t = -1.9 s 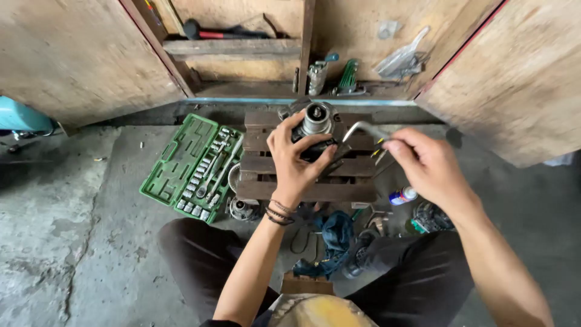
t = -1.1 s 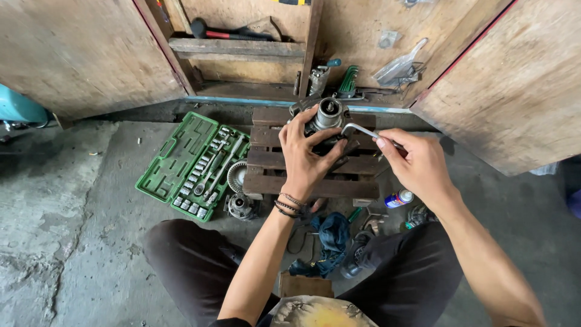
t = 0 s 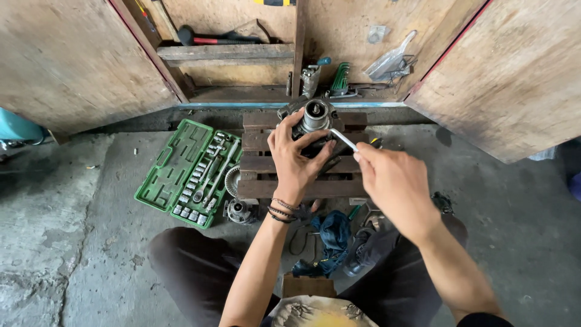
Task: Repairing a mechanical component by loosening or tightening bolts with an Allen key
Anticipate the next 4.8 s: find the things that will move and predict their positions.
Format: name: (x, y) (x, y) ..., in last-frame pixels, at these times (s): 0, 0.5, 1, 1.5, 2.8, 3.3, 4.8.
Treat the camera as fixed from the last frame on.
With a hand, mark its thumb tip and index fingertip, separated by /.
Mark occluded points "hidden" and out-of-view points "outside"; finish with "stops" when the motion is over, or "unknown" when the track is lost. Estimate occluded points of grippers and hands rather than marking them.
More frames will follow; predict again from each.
large silver Allen key: (352, 146) (342, 107) (332, 104) (332, 102) (358, 139) (356, 145) (343, 149)
right hand: (363, 160)/(353, 150) (359, 94)/(349, 91) (334, 87)/(330, 87) (335, 86)/(328, 86) (366, 145)/(365, 146) (362, 155)/(364, 156) (346, 154)/(354, 166)

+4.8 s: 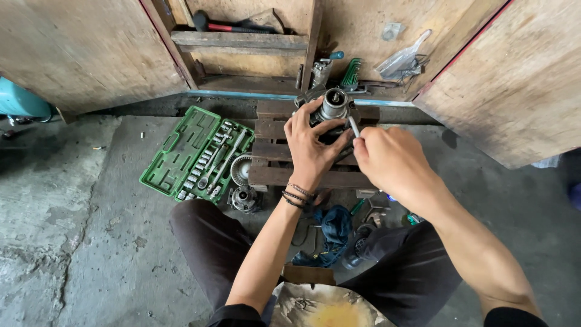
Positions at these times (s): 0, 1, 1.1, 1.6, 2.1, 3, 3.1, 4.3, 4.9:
large silver Allen key: (358, 136) (356, 146) (355, 146) (370, 106) (350, 95) (373, 72) (380, 85) (367, 131) (353, 92)
right hand: (361, 141)/(367, 154) (354, 145)/(351, 164) (354, 144)/(352, 163) (378, 103)/(376, 98) (345, 83)/(343, 78) (372, 79)/(374, 73) (385, 97)/(384, 94) (375, 137)/(371, 140) (361, 78)/(355, 74)

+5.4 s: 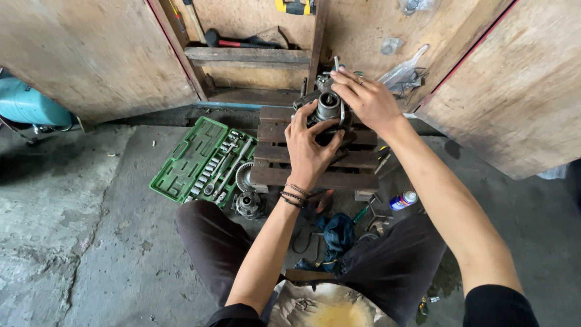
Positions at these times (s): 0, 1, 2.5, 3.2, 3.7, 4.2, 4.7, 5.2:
large silver Allen key: (341, 95) (366, 82) (352, 138) (349, 138) (364, 137) (348, 103) (346, 99) (347, 104)
right hand: (340, 86)/(335, 84) (365, 99)/(378, 100) (353, 146)/(360, 160) (348, 150)/(353, 169) (375, 157)/(376, 159) (349, 92)/(339, 80) (343, 85)/(335, 77) (343, 86)/(339, 79)

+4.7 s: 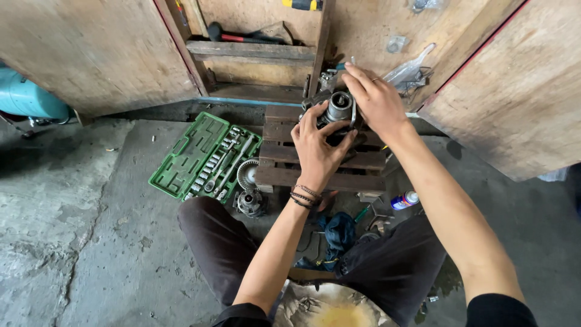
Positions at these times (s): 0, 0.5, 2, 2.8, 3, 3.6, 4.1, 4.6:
large silver Allen key: (354, 96) (355, 101) (380, 128) (367, 136) (359, 136) (372, 136) (364, 140) (382, 123)
right hand: (351, 83)/(344, 74) (351, 83)/(347, 76) (390, 133)/(390, 137) (370, 142)/(378, 147) (364, 142)/(369, 149) (375, 146)/(378, 162) (364, 148)/(365, 161) (397, 129)/(392, 131)

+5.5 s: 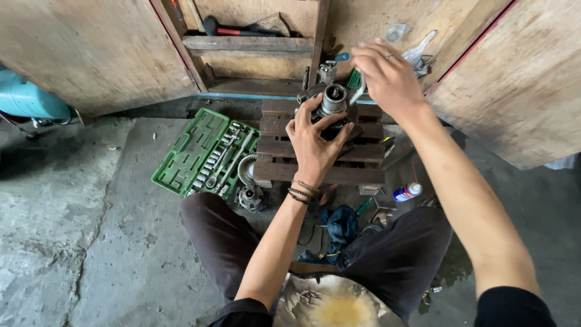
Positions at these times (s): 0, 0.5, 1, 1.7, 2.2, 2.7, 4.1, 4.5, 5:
large silver Allen key: (362, 84) (379, 114) (373, 126) (364, 130) (359, 130) (379, 116) (376, 115) (374, 120) (367, 128)
right hand: (358, 59)/(355, 54) (382, 125)/(385, 126) (376, 135)/(381, 142) (368, 139)/(376, 149) (359, 144)/(370, 150) (396, 117)/(390, 123) (390, 123)/(390, 127) (383, 126)/(381, 129) (372, 137)/(381, 141)

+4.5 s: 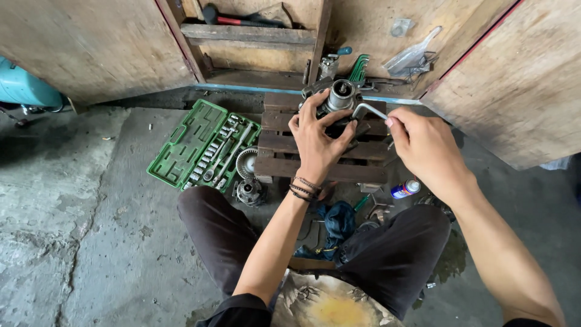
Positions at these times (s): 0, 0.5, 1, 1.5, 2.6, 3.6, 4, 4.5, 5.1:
large silver Allen key: (381, 115) (373, 123) (368, 125) (358, 120) (356, 85) (382, 71) (380, 120) (369, 128) (368, 129)
right hand: (391, 122)/(388, 125) (378, 133)/(387, 137) (368, 133)/(381, 143) (354, 136)/(363, 146) (357, 71)/(350, 68) (388, 83)/(396, 101) (388, 128)/(388, 134) (367, 138)/(378, 147) (371, 143)/(381, 148)

